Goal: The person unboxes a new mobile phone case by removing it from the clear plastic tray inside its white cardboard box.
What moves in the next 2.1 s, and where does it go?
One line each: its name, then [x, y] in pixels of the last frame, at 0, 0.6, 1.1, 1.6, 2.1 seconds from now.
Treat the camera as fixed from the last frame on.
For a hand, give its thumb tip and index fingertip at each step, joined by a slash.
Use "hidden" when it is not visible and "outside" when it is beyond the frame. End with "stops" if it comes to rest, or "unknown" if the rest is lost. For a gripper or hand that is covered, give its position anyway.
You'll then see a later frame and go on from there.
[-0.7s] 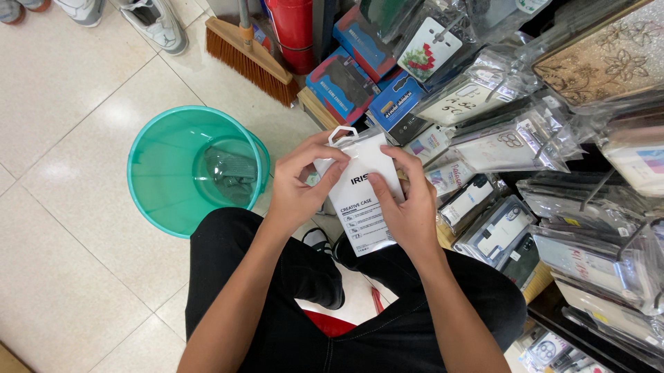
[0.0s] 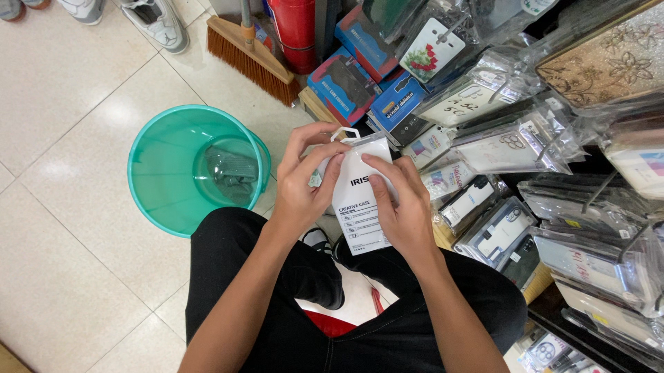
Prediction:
left hand: [339, 151]/[349, 146] [337, 156]/[346, 154] [338, 157]/[347, 157] [349, 161]/[354, 158] [342, 154]/[350, 154]

